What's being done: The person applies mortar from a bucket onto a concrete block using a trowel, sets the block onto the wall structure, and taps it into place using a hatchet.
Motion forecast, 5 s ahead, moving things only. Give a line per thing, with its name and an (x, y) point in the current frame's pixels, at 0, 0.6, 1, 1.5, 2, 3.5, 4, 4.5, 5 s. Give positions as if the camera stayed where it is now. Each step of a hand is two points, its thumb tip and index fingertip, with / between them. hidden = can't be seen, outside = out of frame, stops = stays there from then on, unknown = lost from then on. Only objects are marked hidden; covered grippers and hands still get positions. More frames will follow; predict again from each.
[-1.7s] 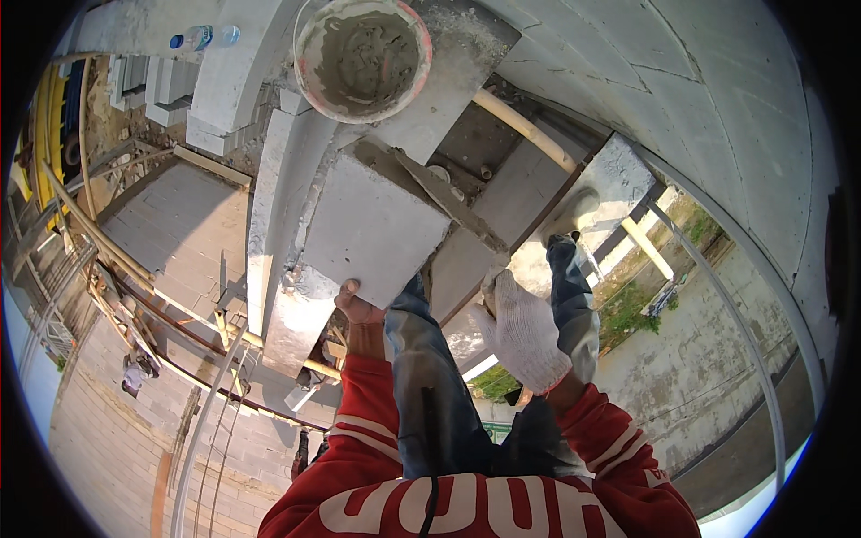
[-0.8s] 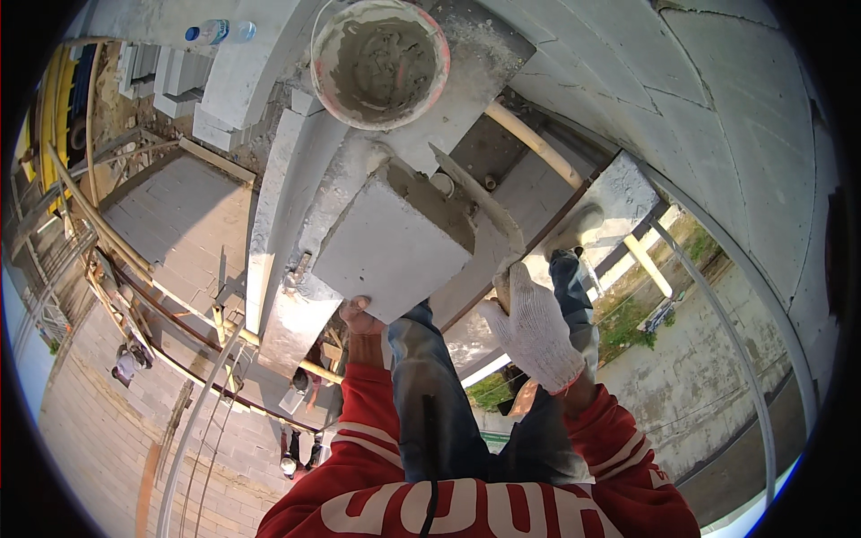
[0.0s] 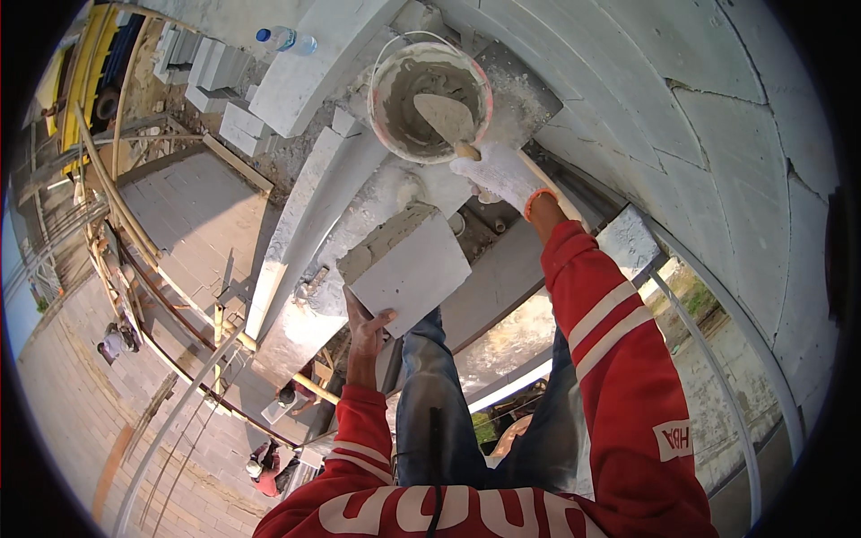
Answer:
small light gray concrete block: (406, 266) (562, 324) (730, 424) (687, 457) (687, 458) hidden hidden hidden hidden
pointed masonry trowel: (448, 124) (481, 147) (481, 147) (481, 147) (481, 147) hidden hidden hidden hidden
left hand: (394, 316)/(366, 275) (507, 363)/(542, 297) (695, 445)/(753, 403) (675, 460)/(690, 403) (673, 480)/(660, 435) unknown
right hand: (459, 172)/(482, 186) (563, 431)/(569, 416) (646, 504)/(689, 475) (630, 498)/(677, 488) (642, 496)/(679, 479) unknown

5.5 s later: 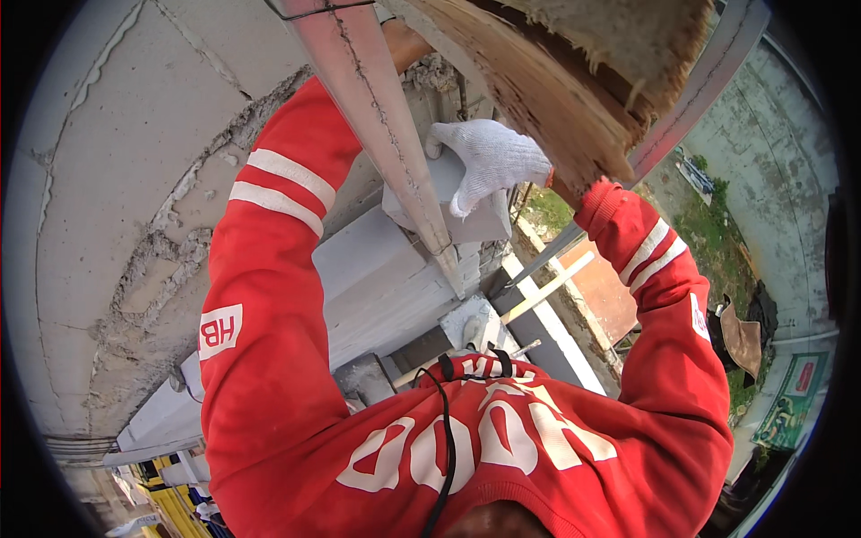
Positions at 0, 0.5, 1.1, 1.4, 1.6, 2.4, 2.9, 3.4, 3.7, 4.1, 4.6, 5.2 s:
small light gray concrete block: (448, 202) (431, 202) (447, 208) (440, 208) (441, 207) (438, 206) (431, 206) (431, 212) (433, 211) (434, 211) (441, 212) (446, 215)
right hand: (451, 214)/(433, 157) (456, 215)/(433, 160) (447, 228)/(425, 182) (446, 221)/(429, 180) (446, 223)/(423, 177) (442, 233)/(426, 179) (445, 227)/(417, 176) (459, 225)/(412, 183) (457, 221)/(404, 182) (459, 219)/(403, 182) (462, 216)/(406, 180) (455, 222)/(418, 179)

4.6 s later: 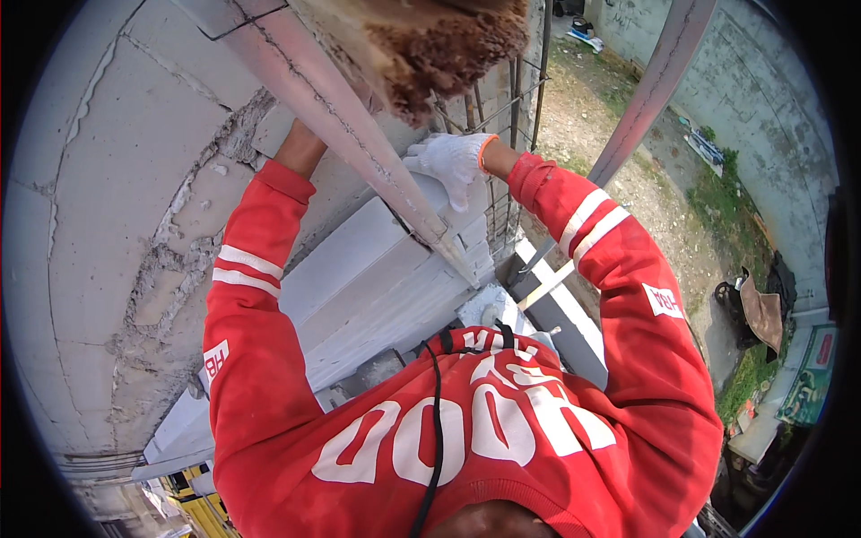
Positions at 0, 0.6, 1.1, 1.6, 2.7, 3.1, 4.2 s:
small light gray concrete block: (441, 199) (442, 199) (434, 191) (437, 186) (468, 169) (465, 167) (353, 175)
left hand: (387, 55)/(384, 31) (385, 195)/(386, 181) (402, 198)/(389, 192) (392, 195)/(379, 187) (423, 175)/(406, 174) (425, 172)/(412, 176) (382, 189)/(369, 168)
right hand: (464, 202)/(404, 170) (456, 208)/(414, 167) (478, 220)/(482, 196) (469, 220)/(480, 197) (513, 157)/(496, 184) (509, 156)/(496, 185) (532, 261)/(530, 255)

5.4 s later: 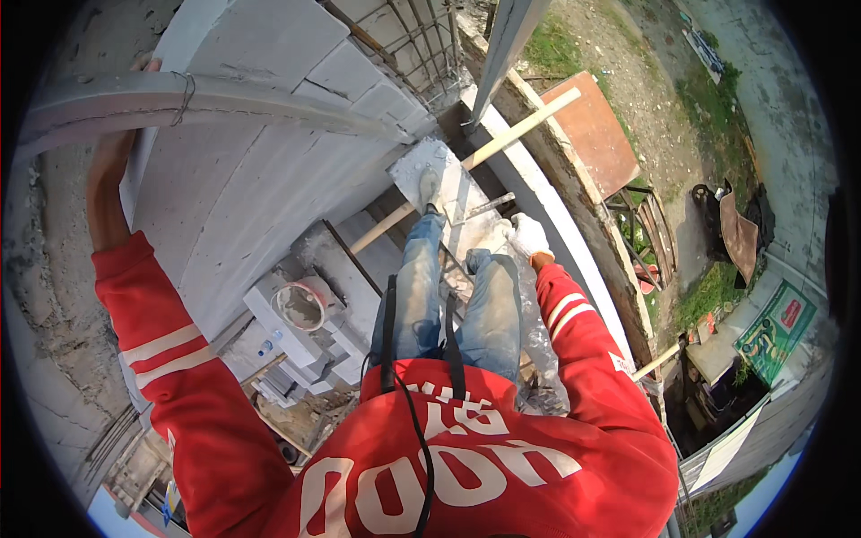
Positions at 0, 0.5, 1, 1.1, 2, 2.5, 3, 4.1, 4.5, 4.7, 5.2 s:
mortar-stained metal hatchet: (482, 210) (482, 210) (468, 227) (464, 221) (403, 9) (390, 13) (390, 18) (397, 16) (398, 10) (386, 13) outside
left hand: (151, 59)/(151, 58) (305, 42)/(274, 37) (123, 78)/(129, 64) (138, 76)/(139, 63) (246, 19)/(239, 16) (244, 4)/(245, 11) (247, 9)/(260, 20) unknown
right hand: (504, 227)/(513, 217) (485, 215)/(483, 205) (476, 246)/(486, 236) (478, 249)/(487, 238) (414, 96)/(439, 61) (426, 99)/(440, 46) (419, 105)/(435, 55) (422, 100)/(439, 50) (404, 102)/(431, 46) (395, 102)/(427, 45) (396, 103)/(427, 36)

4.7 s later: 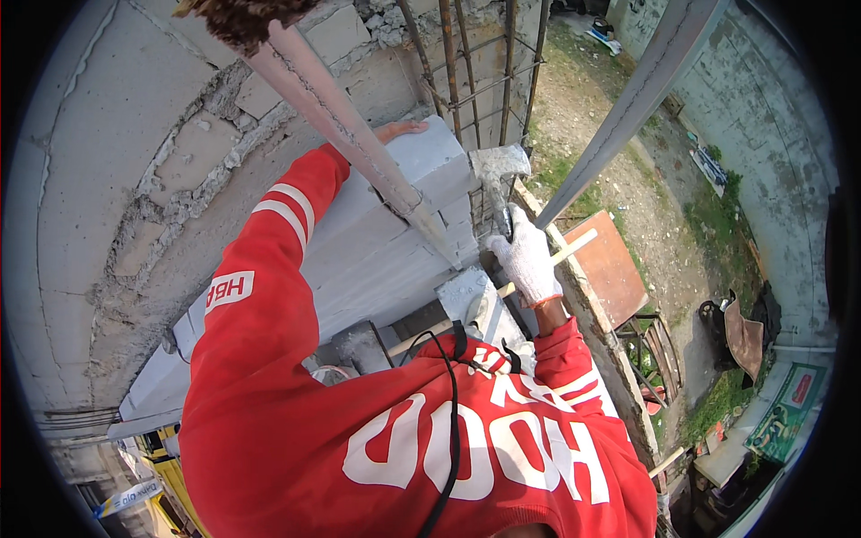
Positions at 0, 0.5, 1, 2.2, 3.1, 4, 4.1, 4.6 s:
mortar-stained metal hatchet: (498, 183) (496, 174) (499, 145) (447, 157) (437, 150) (498, 184) (505, 187) (503, 212)
right hand: (494, 239)/(514, 206) (498, 239)/(517, 202) (515, 247)/(531, 187) (495, 230)/(473, 176) (490, 228)/(482, 176) (496, 236)/(512, 205) (495, 238)/(513, 207) (489, 268)/(508, 235)

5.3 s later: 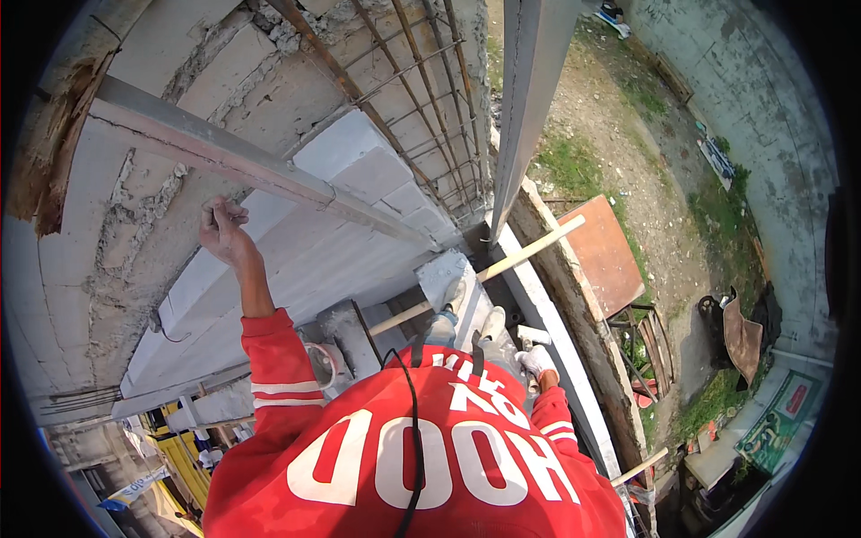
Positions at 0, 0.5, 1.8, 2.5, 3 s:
mortar-stained metal hatchet: (531, 339) hidden hidden (409, 330) (430, 363)
left hand: (222, 205)/(231, 200) (418, 379)/(414, 377) (426, 432)/(429, 428) (415, 322)/(430, 322) (406, 366)/(416, 365)
right hand: (516, 356)/(524, 358) (555, 376)/(551, 374) (522, 334)/(524, 330) (440, 344)/(436, 323) (380, 158)/(325, 127)

